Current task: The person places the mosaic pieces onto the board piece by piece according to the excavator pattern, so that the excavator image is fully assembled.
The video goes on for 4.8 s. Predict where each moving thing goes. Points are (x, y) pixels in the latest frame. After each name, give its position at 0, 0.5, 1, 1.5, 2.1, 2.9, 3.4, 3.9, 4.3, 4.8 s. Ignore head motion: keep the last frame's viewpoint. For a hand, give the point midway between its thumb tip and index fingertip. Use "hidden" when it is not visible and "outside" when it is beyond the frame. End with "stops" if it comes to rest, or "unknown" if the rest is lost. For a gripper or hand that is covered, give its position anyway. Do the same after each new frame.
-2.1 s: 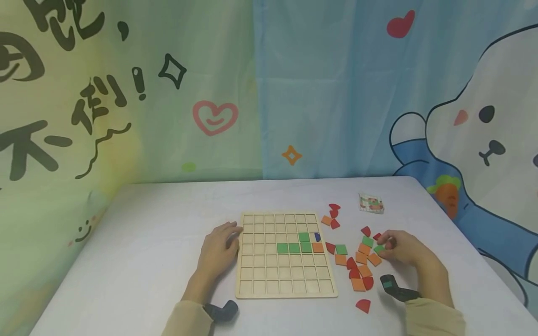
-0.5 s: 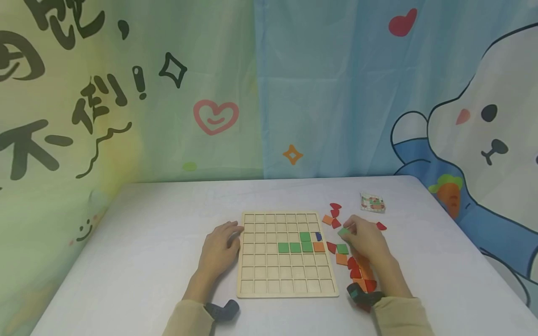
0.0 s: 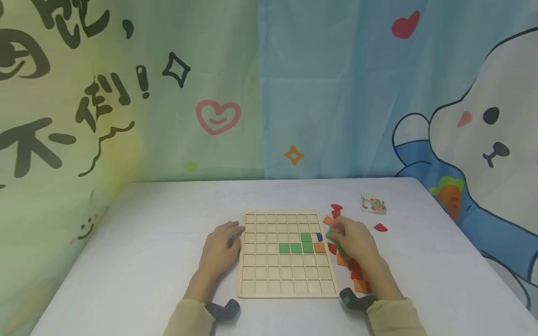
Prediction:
green square tile: (331, 234) (299, 233) (275, 246) (287, 234) (297, 227) (285, 235) stops
right hand: (335, 229) (306, 230) (284, 243) (296, 231) (304, 224) (292, 232) (291, 232) (291, 232) (294, 232) (299, 236)

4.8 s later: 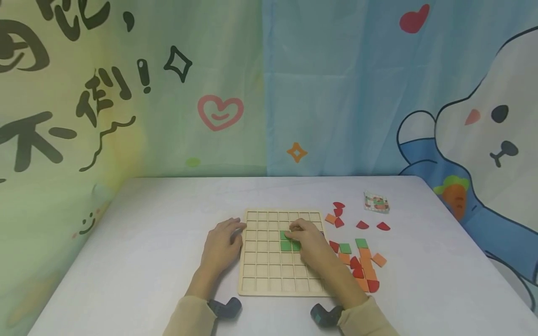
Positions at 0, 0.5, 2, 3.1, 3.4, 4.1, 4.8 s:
red quarter-circle tile: (339, 212) hidden (344, 222) (300, 227) (296, 233) stops
right hand: (301, 234) (330, 214) (348, 222) (309, 222) (303, 228) stops

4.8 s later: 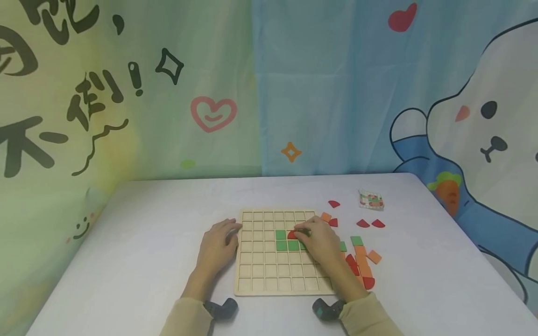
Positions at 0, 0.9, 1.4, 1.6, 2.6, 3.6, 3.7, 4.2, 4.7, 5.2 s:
red quarter-circle tile: (378, 223) (379, 222) (379, 222) (375, 221) (335, 228) (286, 249) (283, 253) (282, 258) stops
right hand: (300, 230) (371, 212) (380, 221) (376, 220) (339, 227) (290, 247) (287, 249) (287, 254) (286, 256) (326, 213)

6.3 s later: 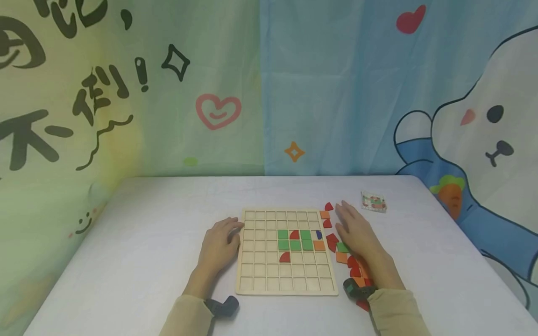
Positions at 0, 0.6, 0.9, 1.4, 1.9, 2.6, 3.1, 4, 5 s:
red quarter-circle tile: (329, 207) (330, 210) (336, 220) (338, 222) (342, 225) hidden hidden (347, 229) (347, 229)
orange square tile: (324, 215) (324, 215) (324, 215) (324, 215) (324, 215) (330, 224) (337, 226) (297, 252) (296, 257)
right hand: (339, 214) (337, 216) (340, 219) (340, 221) (342, 224) (333, 221) (338, 224) (303, 245) (303, 254)

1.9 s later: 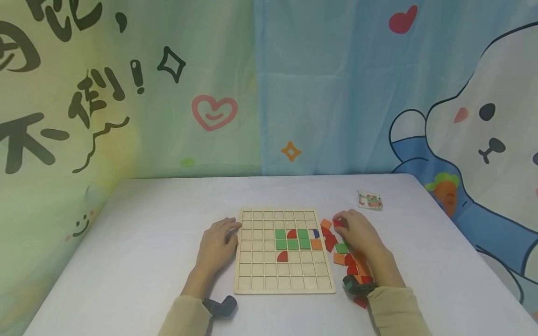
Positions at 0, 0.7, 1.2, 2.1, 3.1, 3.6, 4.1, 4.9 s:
orange square tile: (326, 224) (325, 223) (333, 224) (294, 251) (294, 256) stops
orange square tile: (373, 256) (373, 256) (373, 256) (373, 256) (373, 256) (373, 256) (373, 250) (356, 221)
right hand: (339, 223) (330, 220) (335, 223) (300, 244) (300, 253) (349, 235) (373, 241) (357, 221)

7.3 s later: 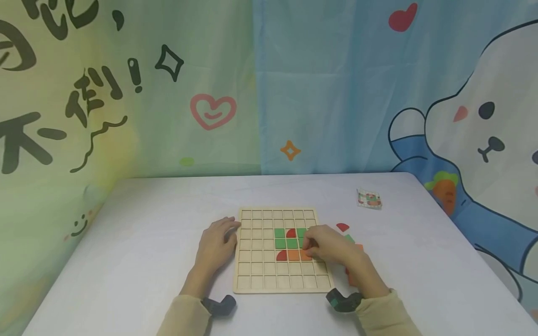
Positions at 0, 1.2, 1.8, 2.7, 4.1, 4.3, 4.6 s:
red quarter-circle tile: (343, 227) (342, 225) (342, 226) (337, 227) (317, 253) stops
right hand: (311, 250) (344, 224) (345, 227) (335, 229) (322, 250) stops

